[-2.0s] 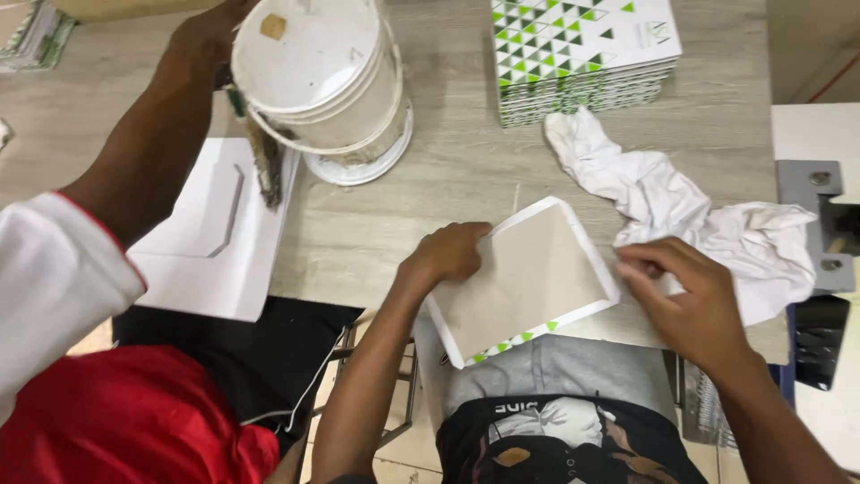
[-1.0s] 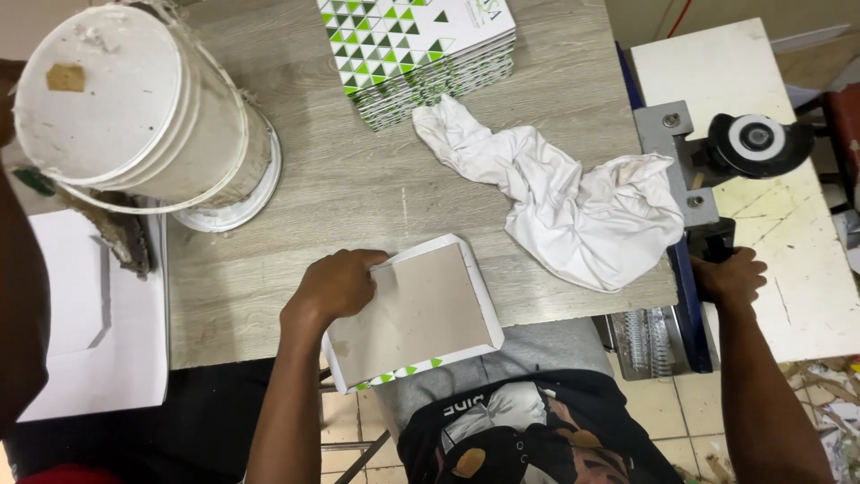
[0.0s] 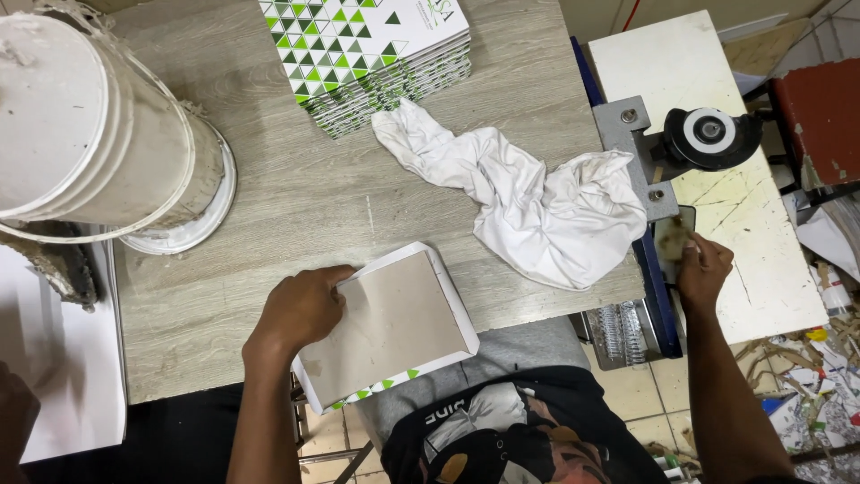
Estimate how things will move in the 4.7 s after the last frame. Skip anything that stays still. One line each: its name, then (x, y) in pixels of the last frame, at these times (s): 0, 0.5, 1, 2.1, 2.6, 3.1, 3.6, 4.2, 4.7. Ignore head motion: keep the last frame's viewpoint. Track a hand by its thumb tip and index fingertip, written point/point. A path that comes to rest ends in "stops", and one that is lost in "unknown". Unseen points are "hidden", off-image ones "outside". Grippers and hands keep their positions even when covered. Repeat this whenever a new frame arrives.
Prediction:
grey cover board wrapped in white and green patterned paper: (384, 325) (384, 326) (384, 327) (385, 326) (386, 326) (388, 326) (389, 326) (399, 327) (409, 330)
left hand: (326, 295)/(361, 273) (325, 299)/(363, 275) (329, 295)/(361, 273) (330, 297)/(359, 273) (332, 297)/(361, 272) (330, 298)/(363, 281) (332, 299)/(364, 279) (355, 294)/(390, 277) (349, 296)/(359, 276)
right hand: (690, 239)/(688, 236) (683, 247)/(668, 249) (678, 255)/(661, 258) (699, 264)/(680, 266) (692, 255)/(676, 257) (705, 259)/(687, 260) (713, 271)/(699, 271) (599, 305)/(586, 278) (434, 295)/(435, 253)

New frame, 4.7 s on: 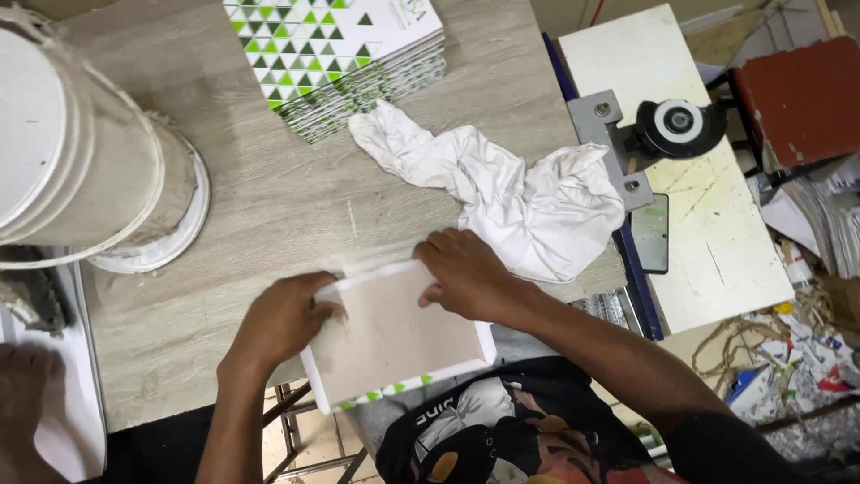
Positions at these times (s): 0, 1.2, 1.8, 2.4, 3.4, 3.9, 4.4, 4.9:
grey cover board wrapped in white and green patterned paper: (396, 333) (379, 312) stops
left hand: (334, 304)/(343, 282) (392, 284)/(418, 259) (393, 283)/(416, 266) (392, 281)/(410, 263) (418, 284)/(420, 255) (414, 287)/(427, 265) (410, 288)/(427, 265) (407, 291)/(426, 263)
right hand: (420, 297)/(418, 255) (570, 293)/(561, 288) (661, 266)/(668, 266) (661, 269)/(666, 266) (658, 265)/(665, 264) (652, 222)/(670, 241) (653, 240)/(669, 247) (655, 253)/(670, 244)

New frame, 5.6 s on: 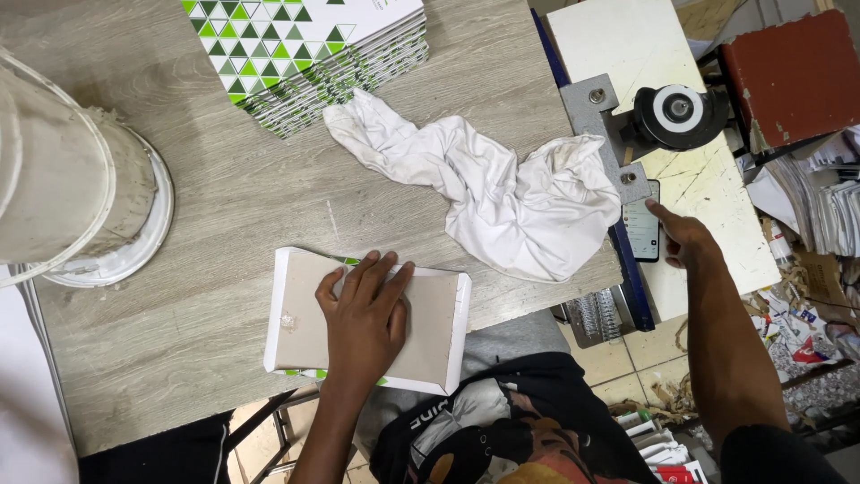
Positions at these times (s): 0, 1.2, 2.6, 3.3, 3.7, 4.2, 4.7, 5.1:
grey cover board wrapped in white and green patterned paper: (367, 320) (356, 328) (356, 329) (362, 331) (367, 332) (371, 330) (365, 331) (347, 328)
crumpled white cloth: (492, 187) (400, 193) (326, 197) (452, 195) stops
left hand: (392, 295)/(411, 268) (377, 298)/(380, 278) (317, 312)/(320, 290) (330, 311)/(317, 272) (334, 309)/(337, 271) (401, 380)/(418, 366) (404, 387)/(439, 392) (359, 378)/(377, 381)
right hand: (648, 202)/(662, 233) (421, 280)/(408, 274) (313, 273)/(321, 274) (542, 236)/(533, 222) (677, 235)/(667, 234) (653, 246)/(647, 243) (664, 236)/(656, 232) (667, 235)/(657, 230)

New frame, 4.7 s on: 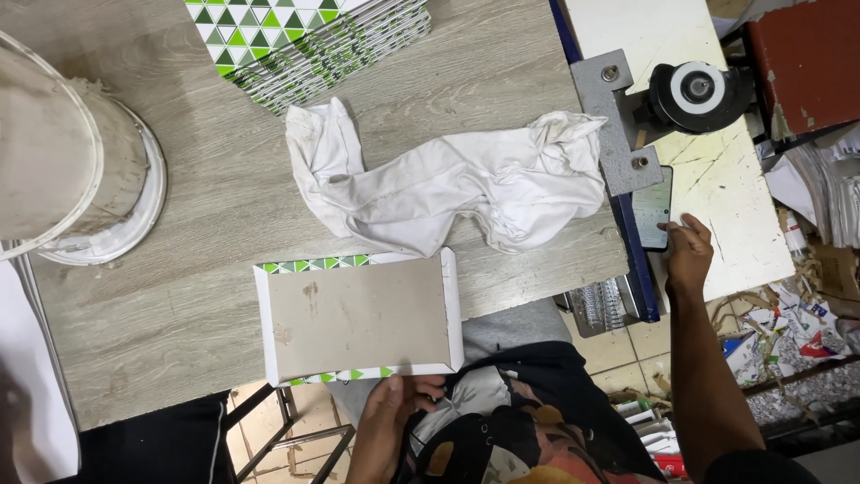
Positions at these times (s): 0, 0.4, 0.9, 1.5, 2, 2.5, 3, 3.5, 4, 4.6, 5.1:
grey cover board wrapped in white and green patterned paper: (359, 317) (341, 314) (293, 327) (292, 326) (294, 327) (294, 328) (203, 391) (351, 347) (341, 348) (364, 358) (351, 319)
left hand: (397, 375)/(432, 381) (352, 365)/(371, 368) (304, 379)/(322, 375) (297, 377)/(317, 360) (281, 382)/(298, 364) (285, 385)/(299, 386) (216, 435)/(180, 407) (323, 382)/(334, 396) (250, 376)/(277, 370) (261, 326)/(292, 331) (251, 304)/(280, 303)
right hand: (673, 227)/(665, 222) (676, 226)/(667, 220) (672, 225)/(663, 222) (673, 226)/(665, 224) (678, 227)/(668, 223) (676, 216)/(670, 214) (717, 229)/(703, 219) (449, 332)/(408, 296) (384, 290)/(354, 285) (376, 253)/(379, 273) (353, 221)/(337, 238)

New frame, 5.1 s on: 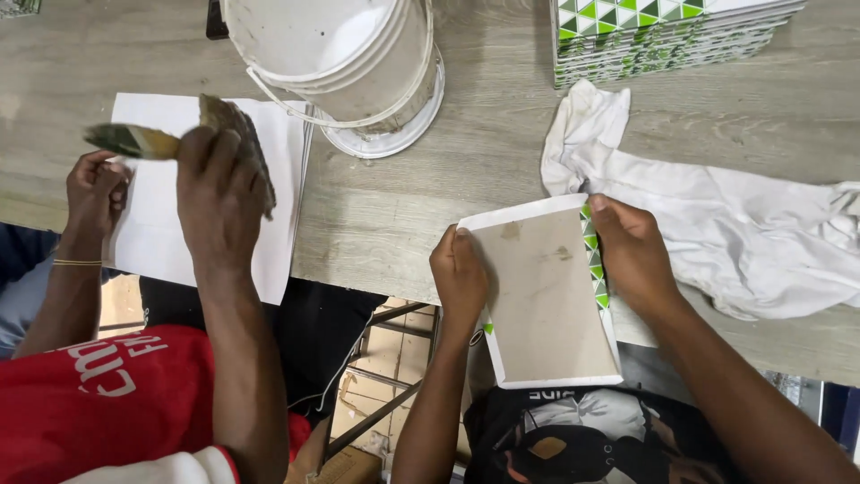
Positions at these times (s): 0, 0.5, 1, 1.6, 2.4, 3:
grey cover board wrapped in white and green patterned paper: (540, 292) (545, 296) (543, 308) (531, 289) (515, 251) (491, 291)
left hand: (459, 240)/(481, 250) (468, 244)/(488, 250) (464, 256)/(479, 272) (457, 224)/(476, 227) (483, 229)/(473, 171) (513, 247)/(544, 220)
right hand: (597, 206)/(571, 215) (593, 209)/(573, 230) (581, 213)/(559, 227) (550, 191)/(542, 205) (551, 160)/(543, 163) (598, 260)/(613, 220)

